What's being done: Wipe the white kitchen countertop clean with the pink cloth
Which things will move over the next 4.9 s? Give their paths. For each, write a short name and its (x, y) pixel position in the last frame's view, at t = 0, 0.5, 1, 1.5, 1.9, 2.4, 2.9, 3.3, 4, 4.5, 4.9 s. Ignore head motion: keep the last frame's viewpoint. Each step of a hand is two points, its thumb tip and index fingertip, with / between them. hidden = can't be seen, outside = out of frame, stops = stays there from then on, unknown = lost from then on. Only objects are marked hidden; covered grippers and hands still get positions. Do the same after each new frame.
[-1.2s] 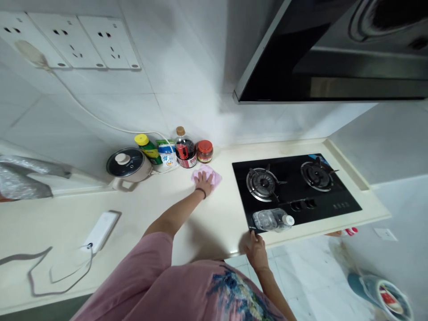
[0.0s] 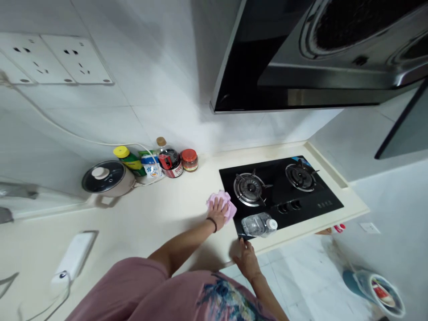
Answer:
pink cloth: (221, 205) (219, 208) (229, 236) (190, 232) (206, 241) (218, 241) (220, 205) (212, 178) (209, 176) (214, 239) (196, 199)
left hand: (227, 219)/(228, 204) (222, 222)/(223, 208) (232, 252)/(236, 235) (191, 249)/(196, 234) (208, 258)/(213, 244) (168, 231)/(162, 220) (152, 238)/(150, 227) stops
right hand: (237, 258)/(239, 240) (237, 259)/(237, 242) (247, 260)/(244, 253) (224, 260)/(220, 254) (218, 259)/(214, 251) (212, 258)/(211, 240) (215, 216)/(216, 203) (208, 183)/(207, 175) (202, 181)/(204, 173) (208, 252)/(203, 236) (191, 209)/(190, 197)

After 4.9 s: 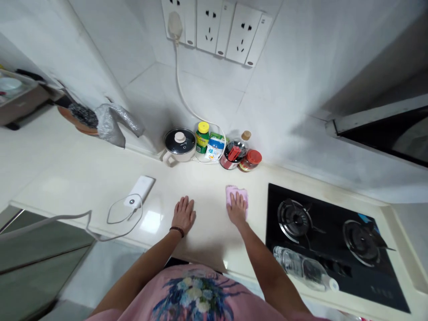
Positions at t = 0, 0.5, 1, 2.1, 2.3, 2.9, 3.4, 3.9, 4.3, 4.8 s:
pink cloth: (237, 199) (227, 179) (229, 180) (238, 244) (249, 243) (254, 219) (259, 202) (252, 256) (241, 233) (243, 185)
right hand: (229, 205)/(231, 194) (219, 183)/(222, 174) (223, 185)/(225, 176) (227, 255)/(229, 239) (240, 251)/(243, 238) unknown

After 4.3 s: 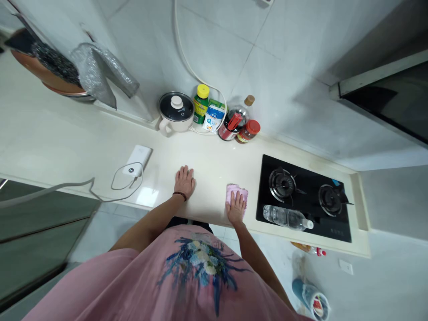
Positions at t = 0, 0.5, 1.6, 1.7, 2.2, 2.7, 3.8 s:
pink cloth: (236, 197) (240, 156) (246, 211) (247, 212) (258, 225) (255, 225) (248, 209)
right hand: (228, 203)/(232, 193) (232, 159)/(236, 151) (238, 218)/(241, 208) (239, 219)/(243, 209) (255, 232)/(252, 226) (249, 230)/(249, 223) (238, 212)/(242, 204)

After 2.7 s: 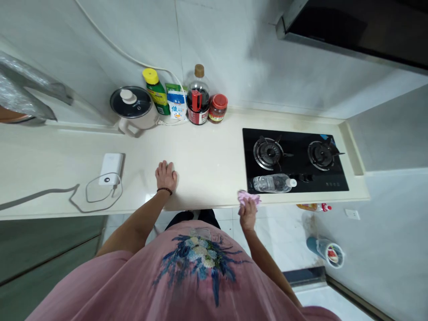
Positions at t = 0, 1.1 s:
pink cloth: (249, 199) (238, 185)
right hand: (243, 205)/(244, 199) (229, 192)/(232, 182)

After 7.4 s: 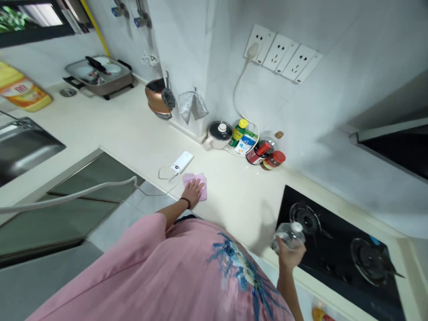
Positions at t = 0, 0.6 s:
clear plastic bottle: (266, 222) (229, 193)
left hand: (200, 193)/(203, 185) (194, 188)/(194, 178)

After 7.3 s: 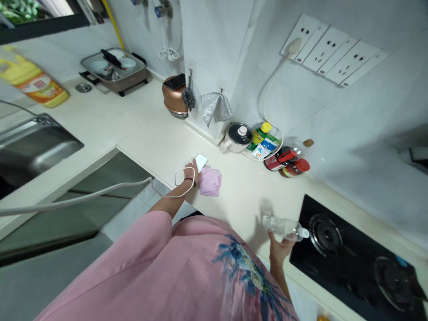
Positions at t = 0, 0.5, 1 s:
clear plastic bottle: hidden (287, 228) (258, 213)
white power bank with cable: (199, 164) (194, 172) (158, 146)
left hand: (198, 175)/(193, 162) (195, 181)/(188, 169) (160, 155)/(151, 143)

